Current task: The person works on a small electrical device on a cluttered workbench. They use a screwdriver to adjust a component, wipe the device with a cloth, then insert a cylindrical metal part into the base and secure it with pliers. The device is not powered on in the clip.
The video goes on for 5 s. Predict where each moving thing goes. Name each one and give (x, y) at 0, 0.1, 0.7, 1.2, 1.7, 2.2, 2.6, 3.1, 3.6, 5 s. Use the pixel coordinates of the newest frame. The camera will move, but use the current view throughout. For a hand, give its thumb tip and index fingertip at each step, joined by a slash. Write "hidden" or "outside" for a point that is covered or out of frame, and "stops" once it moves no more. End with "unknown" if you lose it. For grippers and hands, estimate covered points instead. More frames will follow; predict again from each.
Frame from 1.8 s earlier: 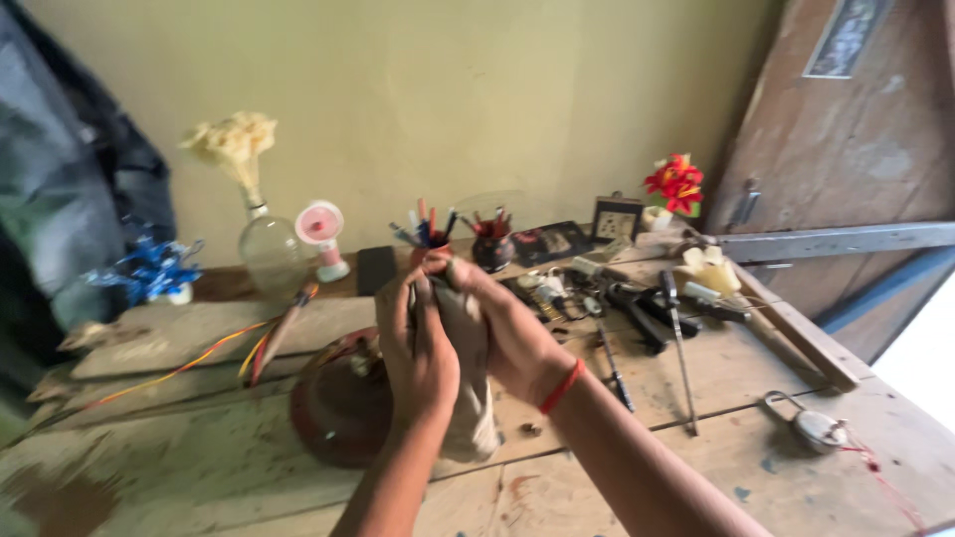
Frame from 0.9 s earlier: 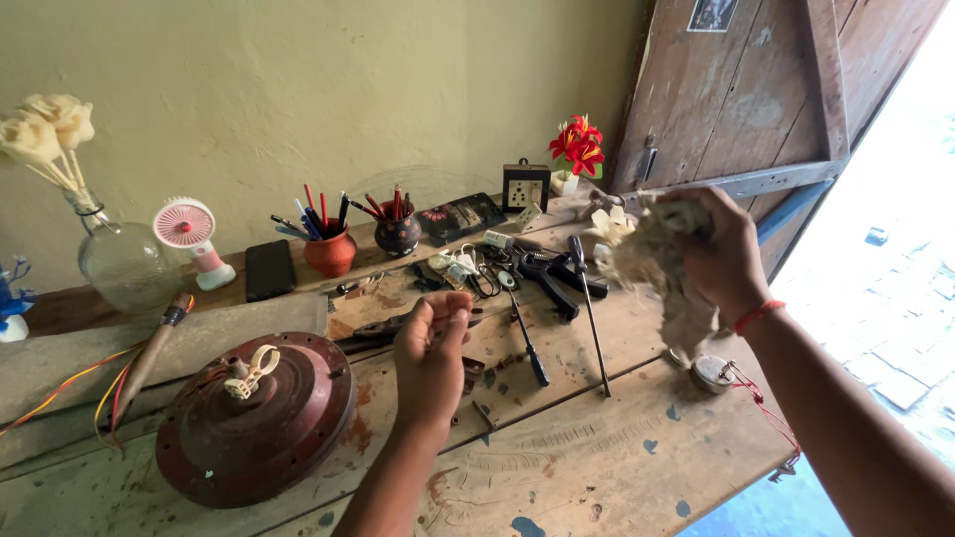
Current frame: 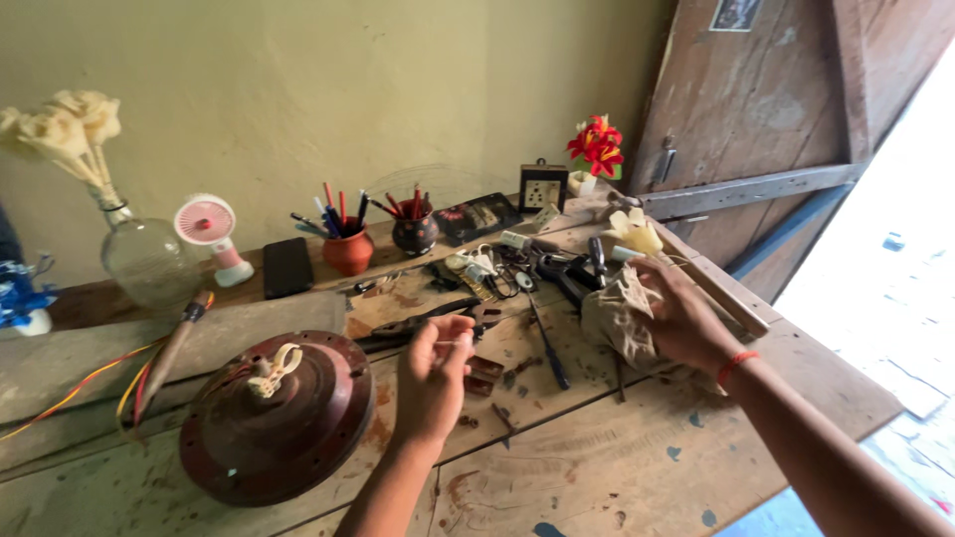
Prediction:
beige cloth rag: (627, 316) (658, 332) (658, 332) (658, 332) (658, 332) (669, 303) (636, 314) (611, 346) stops
metal padlock with red string: (735, 386) (735, 386) (756, 368) (831, 348) (821, 347) (808, 346) hidden hidden hidden hidden
round maroon fan motor: (278, 418) (278, 418) (278, 418) (278, 418) (278, 418) (278, 418) (278, 418) (288, 408) (283, 416) (220, 455)
left hand: (467, 334)/(473, 326) (494, 333)/(499, 324) (573, 318)/(574, 307) (569, 322)/(572, 313) (537, 320)/(540, 312) (433, 325)/(435, 313) (298, 335)/(306, 330) (199, 394)/(189, 381) (196, 405)/(207, 381) (153, 475)/(155, 471)
right hand: (631, 310)/(634, 261) (660, 299)/(659, 261) (733, 392)/(741, 361) (811, 369)/(824, 342) (733, 323)/(746, 279) (680, 308)/(676, 287) (603, 323)/(600, 287) (360, 346)/(354, 335) (361, 356)/(354, 339) (301, 393)/(306, 359)

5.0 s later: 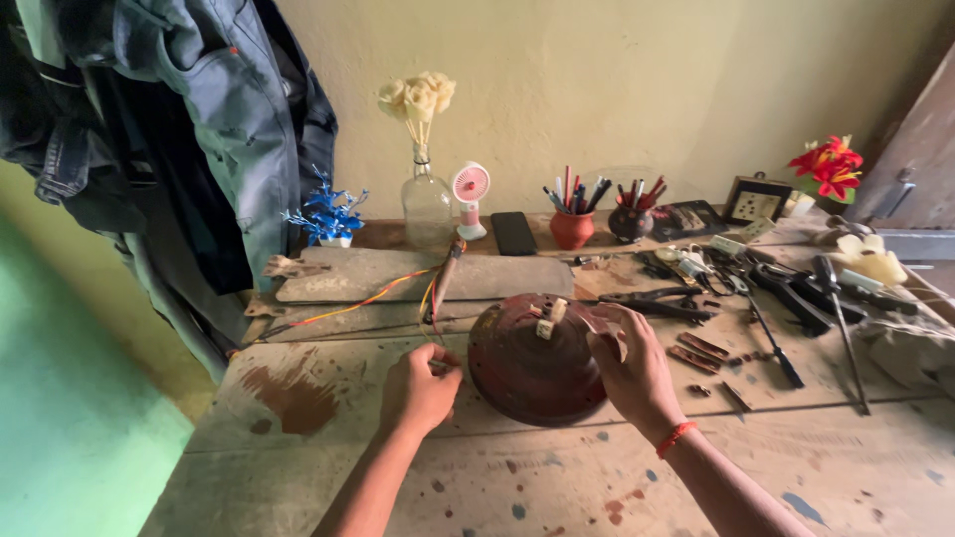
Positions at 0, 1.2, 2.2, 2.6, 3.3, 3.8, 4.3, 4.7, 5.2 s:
metal pipe with red and yellow wires: (445, 279) (437, 260) (421, 234) (426, 236) (420, 232) (424, 223) (544, 155) (620, 157) (646, 182)
left hand: (453, 371)/(451, 369) (437, 275)/(436, 278) (492, 259)/(443, 237) (497, 263)/(448, 254) (374, 259)/(340, 249) (253, 275)/(243, 279) (232, 284)/(218, 302) (181, 292)/(198, 335) (257, 184)/(268, 234)
right hand: (596, 333)/(598, 308) (547, 282)/(536, 261) (555, 267)/(550, 223) (500, 304)/(499, 256) (464, 291)/(462, 268) (457, 285)/(452, 272) (547, 218)/(540, 211) (609, 218)/(606, 204) (629, 242)/(629, 233)

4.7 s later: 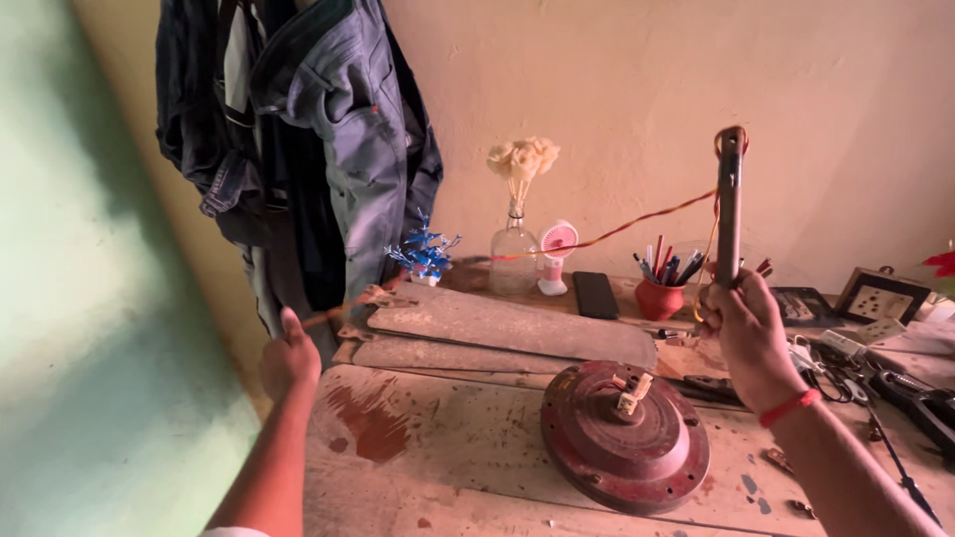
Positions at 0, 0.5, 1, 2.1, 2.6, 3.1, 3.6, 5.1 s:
metal pipe with red and yellow wires: (728, 227) (756, 255) (753, 270) (724, 245) (752, 243) (754, 261) (751, 268) (630, 282)
left hand: (293, 309)/(298, 349) (376, 222)/(376, 267) (430, 240)/(422, 280) (422, 313)/(407, 294) (432, 334)/(412, 306) (507, 392)/(514, 384) (494, 330)/(494, 334) (637, 297)/(650, 274)
right hand: (712, 288)/(709, 273) (733, 316)/(733, 305) (735, 331)/(732, 318) (709, 298)/(711, 291) (727, 302)/(732, 285) (726, 318)/(733, 300) (729, 324)/(734, 306) (673, 341)/(655, 319)

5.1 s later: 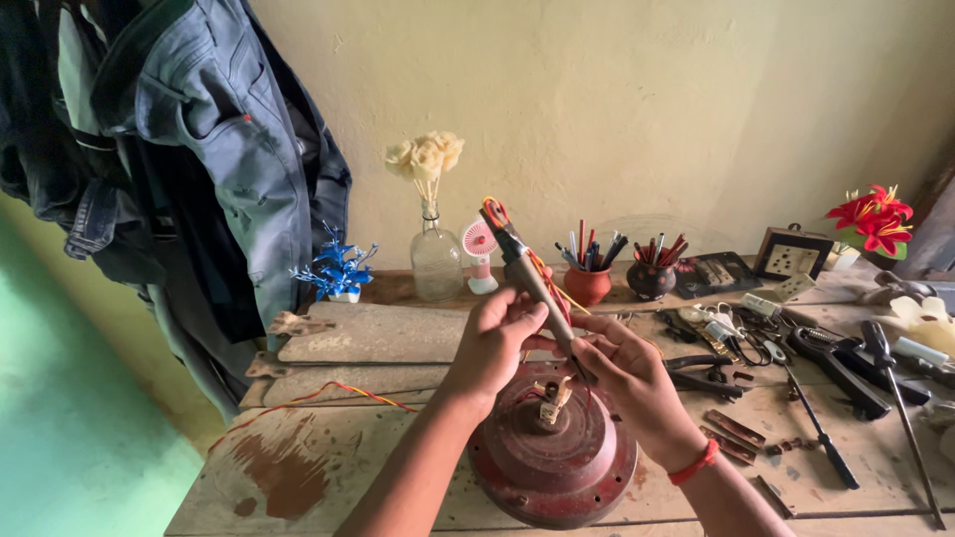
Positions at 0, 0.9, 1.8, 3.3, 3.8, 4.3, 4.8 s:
metal pipe with red and yellow wires: (536, 288) (534, 268) (551, 278) (568, 301) (563, 305) (565, 307) (568, 312)
left hand: (542, 304)/(554, 277) (545, 288)/(540, 255) (576, 312)/(566, 310) (577, 352)/(556, 335) (575, 352)/(544, 341) (577, 355)/(562, 347) (577, 353)/(564, 347)
right hand: (585, 344)/(568, 322) (555, 363)/(553, 328) (556, 364)/(543, 348) (561, 380)/(560, 362) (562, 385)/(558, 368) (560, 385)/(552, 360) (557, 384)/(553, 361)

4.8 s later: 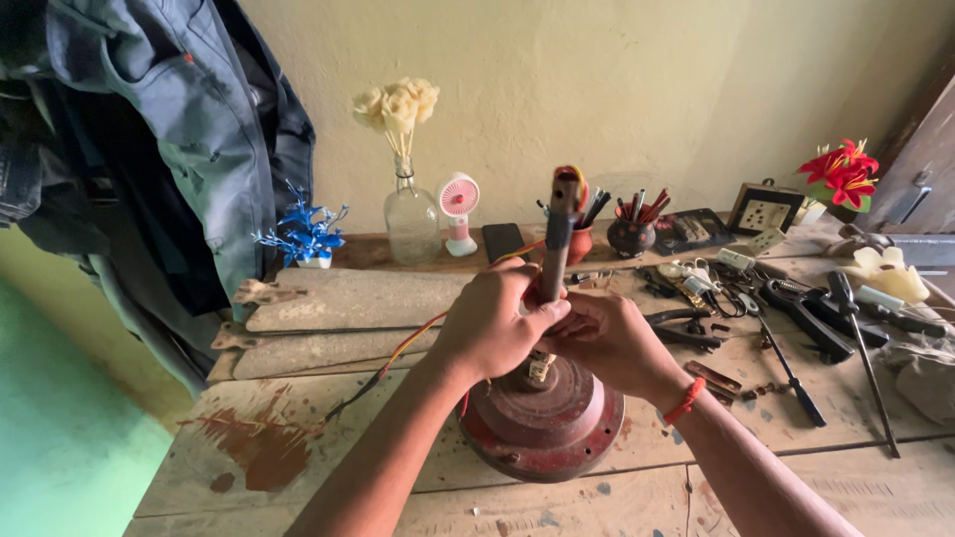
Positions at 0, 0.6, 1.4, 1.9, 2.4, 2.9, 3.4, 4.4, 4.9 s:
metal pipe with red and yellow wires: (554, 264) (545, 258) (538, 265) (558, 261) (558, 261) (555, 276) (554, 274) (563, 261) (584, 271)
black-handled pliers: (680, 321) (662, 317) (647, 314) (659, 265) (508, 338) (532, 385) (510, 380) (491, 379) (478, 424)
left hand: (565, 306)/(550, 300) (560, 303)/(551, 293) (554, 320)/(532, 289) (652, 366)/(591, 294) (480, 337)/(530, 336) (519, 375)/(535, 371) (517, 377)/(536, 381) (490, 371)/(507, 365) (491, 429)/(502, 414)
right hand: (541, 338)/(536, 315) (620, 327)/(617, 311) (663, 342)/(672, 299) (637, 326)/(618, 298) (574, 342)/(598, 236) (542, 203)/(542, 208) (544, 200)/(551, 207) (560, 164)/(562, 175) (614, 167)/(589, 179)

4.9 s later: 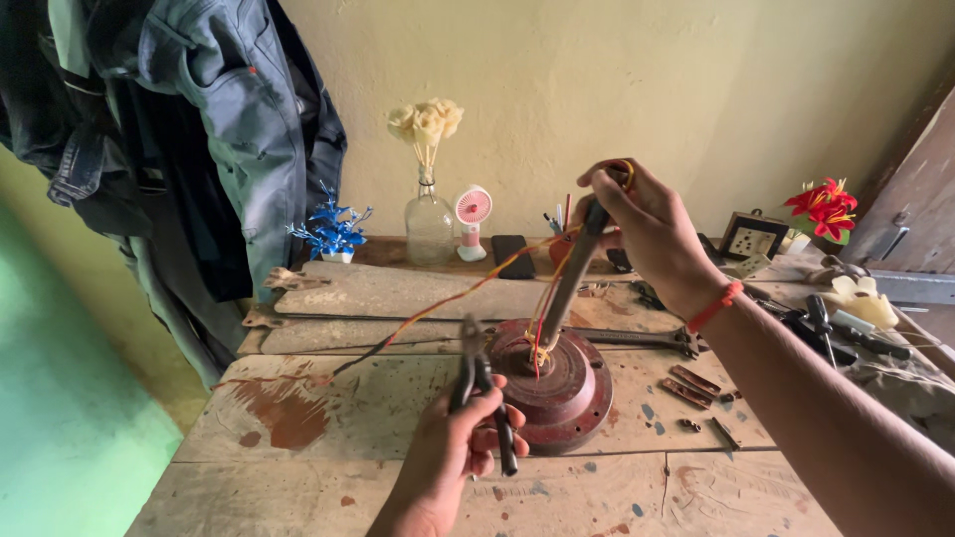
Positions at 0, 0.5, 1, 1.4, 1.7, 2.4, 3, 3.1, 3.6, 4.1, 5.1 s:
beige cloth rag: (913, 400) (913, 400) (913, 400) (913, 400) (913, 400) (913, 400) (922, 376) (932, 374) outside (931, 392) (639, 384)
metal pipe with red and yellow wires: (576, 261) (586, 289) (644, 309) (668, 329) (675, 331) (767, 352) (736, 340) (727, 339) (715, 333) (711, 334) (609, 302)
black-handled pliers: (480, 388) (503, 380) (584, 451) (622, 477) (609, 471) stops
left hand: (491, 393)/(501, 385) (527, 403)/(520, 386) (591, 470)/(565, 456) (620, 518)/(592, 460) (638, 386)/(606, 332) (787, 346)/(763, 346) (732, 321)/(724, 334) (724, 317)/(717, 328) (708, 307)/(707, 318) (704, 306)/(703, 319) (623, 276)/(603, 299)
right hand: (604, 178)/(585, 188) (617, 197)/(580, 205) (648, 207)/(613, 217) (659, 230)/(630, 244) (665, 236)/(642, 258) (832, 288)/(788, 284) (918, 364)/(911, 361) outside/(954, 330) outside (862, 351)/(828, 313) (627, 355)/(622, 309)

